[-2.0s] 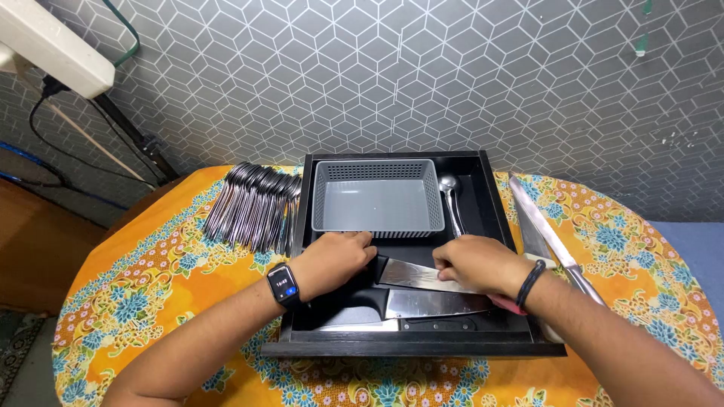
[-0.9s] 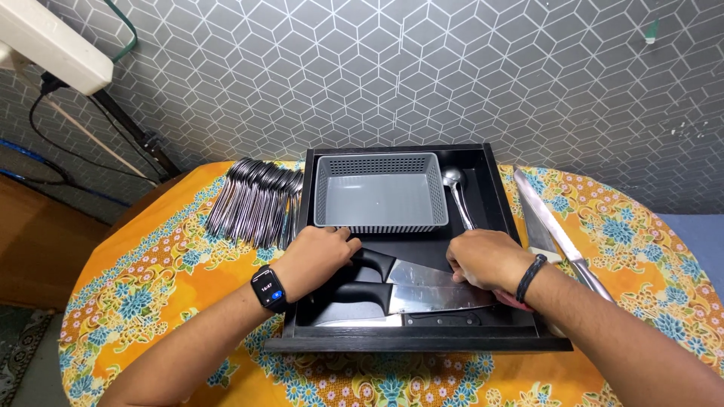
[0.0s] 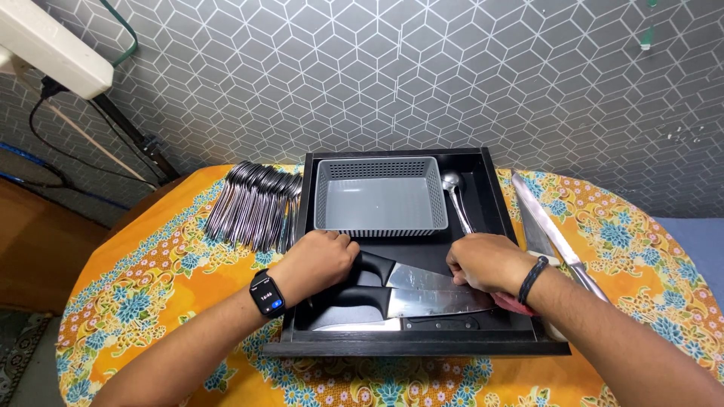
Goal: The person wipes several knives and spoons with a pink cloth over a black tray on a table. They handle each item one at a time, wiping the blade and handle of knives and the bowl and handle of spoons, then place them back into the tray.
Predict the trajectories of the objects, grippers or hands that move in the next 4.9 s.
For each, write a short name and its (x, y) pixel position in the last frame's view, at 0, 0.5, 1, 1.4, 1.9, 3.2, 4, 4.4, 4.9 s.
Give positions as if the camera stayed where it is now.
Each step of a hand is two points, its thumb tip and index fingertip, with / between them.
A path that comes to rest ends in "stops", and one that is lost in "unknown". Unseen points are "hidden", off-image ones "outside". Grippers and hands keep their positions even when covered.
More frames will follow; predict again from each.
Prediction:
black-handled chef's knife: (413, 278) (413, 276) (411, 277) (414, 278) (419, 280) (397, 277) stops
white-handled long knife: (537, 242) (537, 242) (537, 242) (537, 242) (537, 242) (481, 207) (331, 157) (327, 184) (299, 166)
pink cloth: (510, 304) (511, 304) (507, 304) (535, 275) (627, 325) (574, 347) (371, 178) (378, 181) (387, 179)
left hand: (347, 255)/(345, 255) (344, 252)/(346, 250) (351, 260)/(349, 256) (369, 269)/(361, 259) (381, 266)/(376, 257) (394, 270)/(391, 239) (352, 206)/(339, 239) (363, 199)/(354, 237) (350, 193)/(366, 190)
right hand: (458, 279)/(468, 282) (457, 279)/(467, 281) (456, 280)/(465, 280) (488, 225)/(476, 224) (555, 279)/(591, 282) (502, 264)/(514, 283) (350, 213)/(371, 222) (359, 212)/(366, 209) (373, 213)/(359, 191)

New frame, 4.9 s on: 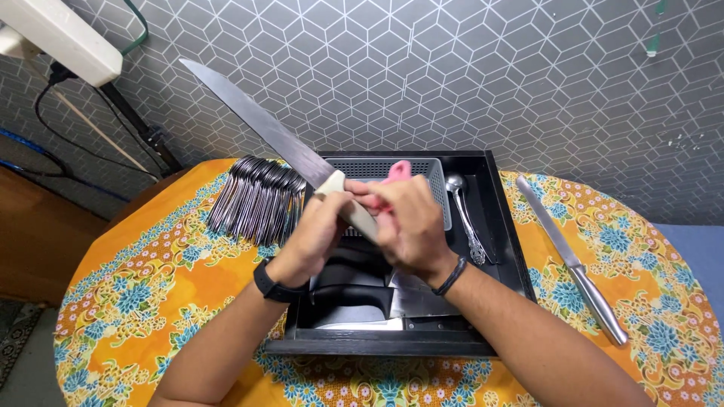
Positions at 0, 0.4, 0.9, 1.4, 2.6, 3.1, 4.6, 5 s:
white-handled long knife: (305, 162) (323, 160) (358, 167) (374, 159) (390, 190) (397, 184) (366, 163) (372, 148)
pink cloth: (395, 177) (419, 164) (486, 118) (367, 178) (410, 167) (412, 175) (379, 152) (368, 163)
left hand: (357, 191)/(372, 188) (351, 203)/(352, 223) (363, 200)/(364, 216) (355, 195)/(373, 230) (370, 205)/(385, 213) (384, 223)/(373, 209) (377, 208)/(346, 213) (372, 218)/(356, 200)
right hand: (380, 212)/(366, 189) (429, 165)/(467, 112) (515, 118)/(522, 115) (361, 204)/(358, 196) (399, 190)/(396, 177) (409, 174)/(406, 180) (373, 154)/(367, 158) (374, 189)/(351, 186)

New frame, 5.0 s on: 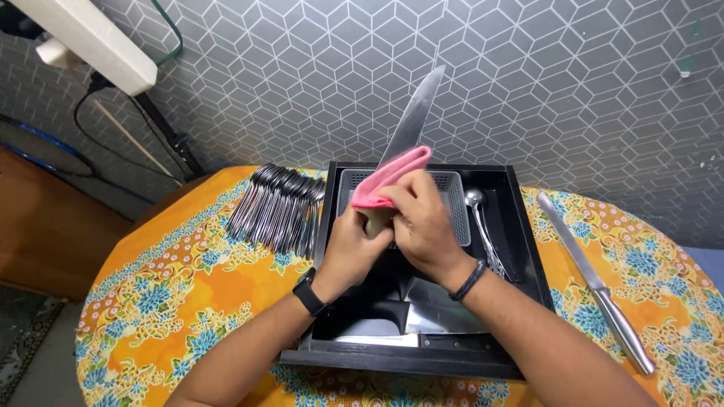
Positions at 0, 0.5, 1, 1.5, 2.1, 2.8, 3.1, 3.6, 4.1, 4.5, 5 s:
white-handled long knife: (394, 162) (397, 164) (400, 163) (401, 166) (402, 173) (403, 191) (394, 172) (413, 202) (404, 191) (399, 169) (408, 198)
pink cloth: (390, 176) (393, 181) (390, 184) (394, 185) (389, 196) (437, 180) (386, 189) (437, 174) (418, 169) (391, 185) (424, 176)
left hand: (391, 231)/(376, 212) (390, 230)/(373, 205) (387, 236)/(370, 223) (392, 235)/(373, 221) (393, 237)/(378, 213) (404, 238)/(387, 225) (396, 233)/(382, 213) (408, 252)/(394, 231) (404, 237)/(389, 225) (396, 230)/(379, 196) (405, 247)/(393, 214)
right hand: (395, 202)/(373, 198) (382, 202)/(375, 198) (380, 206)/(377, 205) (387, 203)/(383, 201) (388, 203)/(384, 202) (454, 156)/(449, 160) (379, 200)/(381, 202) (450, 133)/(452, 138) (442, 166)/(436, 154) (389, 197)/(380, 197) (443, 152)/(438, 149)

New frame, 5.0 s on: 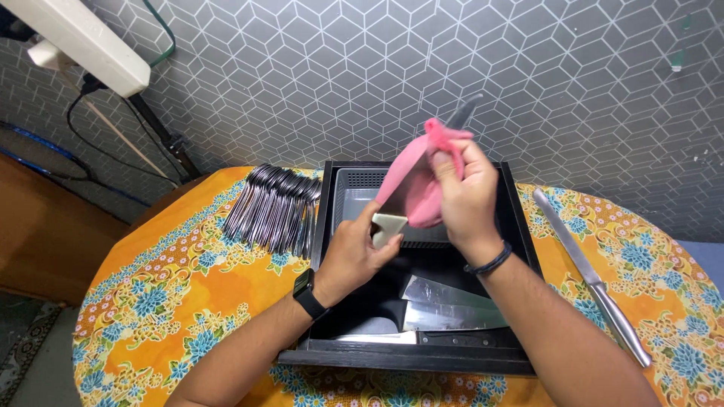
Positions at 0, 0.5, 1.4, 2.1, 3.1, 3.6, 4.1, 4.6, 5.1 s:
white-handled long knife: (404, 194) (394, 181) (415, 204) (391, 167) (392, 189) (403, 197) (413, 200) (419, 204) (392, 182)
pink cloth: (420, 172) (448, 155) (455, 145) (381, 179) (399, 171) (423, 160) (453, 141) (476, 135) (463, 142)
left hand: (402, 243)/(389, 211) (397, 224)/(384, 210) (407, 252)/(388, 236) (387, 229)/(371, 206) (398, 230)/(384, 205) (400, 239)/(388, 215) (403, 247)/(392, 223) (405, 251)/(392, 228) (392, 225)/(378, 214)
right hand: (438, 147)/(433, 145) (474, 158)/(465, 150) (481, 134)/(475, 136) (370, 208)/(367, 200) (410, 171)/(406, 171) (442, 142)/(441, 139) (461, 129)/(462, 122) (494, 127)/(495, 125) (476, 146)/(482, 127)

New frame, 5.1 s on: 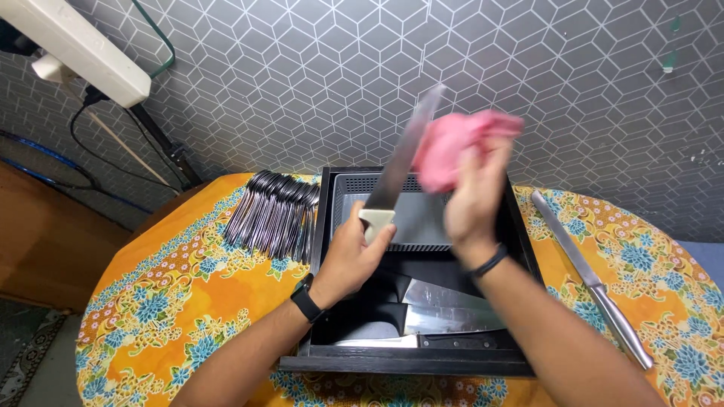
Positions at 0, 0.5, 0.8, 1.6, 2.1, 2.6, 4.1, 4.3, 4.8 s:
white-handled long knife: (390, 187) (385, 194) (398, 200) (408, 201) (386, 187) (379, 187) (410, 197) (389, 181) (405, 194)
pink cloth: (459, 147) (398, 167) (422, 161) (501, 139) (448, 158) (400, 172) (492, 142) (429, 170) (434, 162)
left hand: (391, 229)/(377, 218) (394, 232)/(379, 200) (399, 238)/(385, 217) (412, 255)/(388, 218) (395, 225)/(383, 214) (359, 223)/(413, 233) (382, 219)/(392, 238) (368, 211)/(383, 226) (387, 224)/(390, 232)
right hand: (473, 150)/(478, 131) (387, 187)/(387, 187) (427, 159)/(425, 160) (534, 122)/(556, 119) (460, 153)/(482, 124) (419, 182)/(417, 175) (507, 136)/(525, 102) (431, 176)/(418, 163) (421, 177)/(417, 174)

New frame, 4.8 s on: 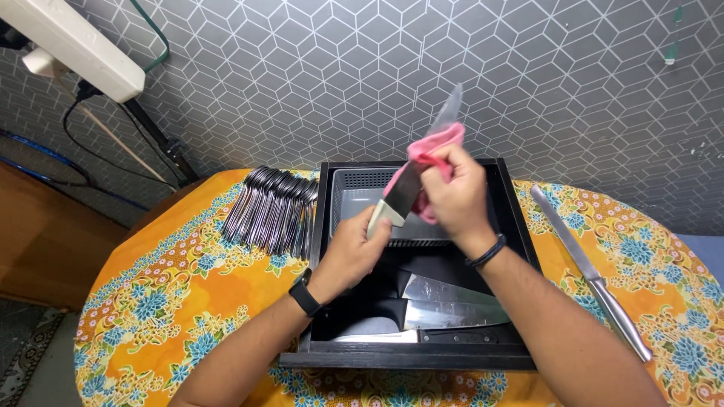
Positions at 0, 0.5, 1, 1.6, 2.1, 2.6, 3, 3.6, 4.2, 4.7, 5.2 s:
white-handled long knife: (403, 191) (414, 204) (391, 181) (409, 202) (408, 197) (393, 191) (414, 202) (428, 211) (378, 177) (401, 192) (412, 204)
pink cloth: (432, 158) (477, 142) (432, 163) (440, 159) (478, 146) (406, 172) (449, 154) (497, 136) (397, 184) (442, 159) (437, 161)
left hand: (385, 221)/(388, 229) (396, 234)/(383, 242) (379, 215)/(385, 226) (394, 236)/(387, 243) (395, 229)/(386, 239) (386, 217)/(387, 232) (398, 235)/(395, 243) (402, 245)/(396, 254) (373, 211)/(377, 223) (391, 225)/(390, 239) (399, 236)/(396, 246)
right hand: (419, 174)/(415, 170) (492, 133)/(489, 129) (439, 165)/(429, 143) (447, 155)/(444, 156) (508, 136)/(508, 122) (404, 184)/(401, 178) (459, 142)/(459, 132) (517, 124)/(531, 110) (394, 200)/(389, 196) (458, 153)/(455, 154) (445, 151)/(446, 143)

